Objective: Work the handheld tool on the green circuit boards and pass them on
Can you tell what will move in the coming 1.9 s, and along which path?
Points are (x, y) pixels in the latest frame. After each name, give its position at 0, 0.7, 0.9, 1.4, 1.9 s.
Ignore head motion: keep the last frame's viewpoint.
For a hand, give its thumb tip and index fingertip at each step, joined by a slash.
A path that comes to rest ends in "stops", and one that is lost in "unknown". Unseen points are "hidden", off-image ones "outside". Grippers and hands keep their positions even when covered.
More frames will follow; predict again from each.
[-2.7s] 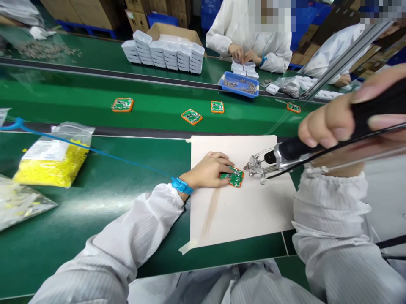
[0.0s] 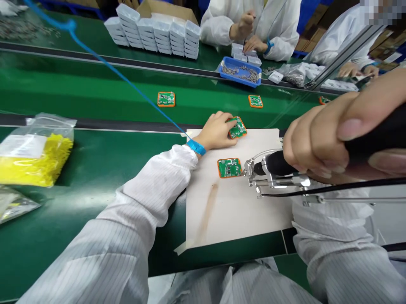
green circuit board with orange rim: (230, 167) (230, 167) (230, 167) (230, 167) (236, 177)
green circuit board with orange rim: (236, 127) (228, 146) (229, 147) (227, 147) (233, 155)
left hand: (235, 140)/(236, 124) (230, 157)/(229, 140) (230, 157)/(230, 140) (229, 157)/(226, 142) (240, 162)/(232, 148)

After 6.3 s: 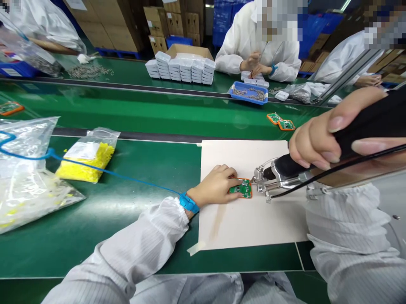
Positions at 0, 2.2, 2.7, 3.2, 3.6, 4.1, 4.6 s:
black electric screwdriver with metal feeder tip: (336, 142) hidden (366, 123) (336, 128) (327, 126) (324, 128) (375, 139)
green circuit board with orange rim: (242, 188) hidden (247, 175) (242, 183) (241, 184) (241, 184) (237, 173)
left hand: (241, 196)/(243, 183) (252, 198)/(268, 196) unknown

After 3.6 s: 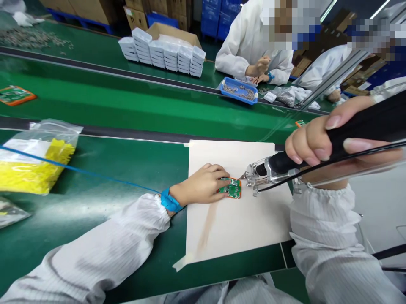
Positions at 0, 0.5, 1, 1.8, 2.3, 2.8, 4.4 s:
black electric screwdriver with metal feeder tip: (330, 142) (323, 144) (349, 151) (328, 148) (325, 152) hidden hidden
green circuit board with orange rim: (231, 188) (231, 188) (227, 175) (228, 176) (227, 176) (239, 193) (226, 148)
left hand: (229, 196)/(232, 187) (228, 194)/(232, 186) (226, 183)/(226, 172) (224, 183)/(227, 172) (222, 184)/(225, 173) (242, 202)/(240, 188) (218, 158)/(217, 144)
right hand: (348, 143)/(338, 126) (340, 152)/(324, 141) outside (361, 161)/(359, 142) (337, 179)/(326, 163) unknown

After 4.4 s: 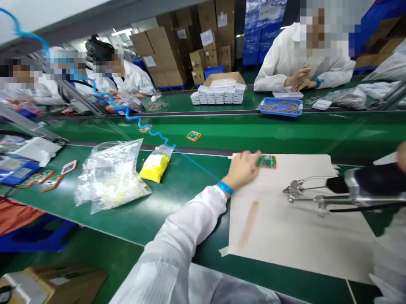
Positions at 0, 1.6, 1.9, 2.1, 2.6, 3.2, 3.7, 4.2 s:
green circuit board with orange rim: (145, 129) (145, 129) (145, 129) (145, 129) (145, 129) (237, 137) (266, 181) (270, 201)
left hand: (259, 170)/(258, 157) (337, 153)/(316, 158) unknown

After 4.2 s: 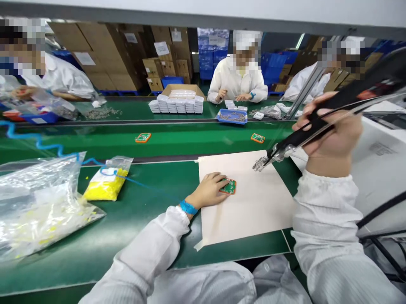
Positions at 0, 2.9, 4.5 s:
black electric screwdriver with metal feeder tip: (324, 118) (264, 143) (264, 163)
green circuit board with orange rim: (228, 186) (217, 192) (217, 190)
left hand: (227, 196)/(231, 184) (228, 196)/(234, 192) (229, 195)/(234, 188)
right hand: (315, 111)/(317, 105) (271, 140)/(269, 129) (281, 156)/(278, 142)

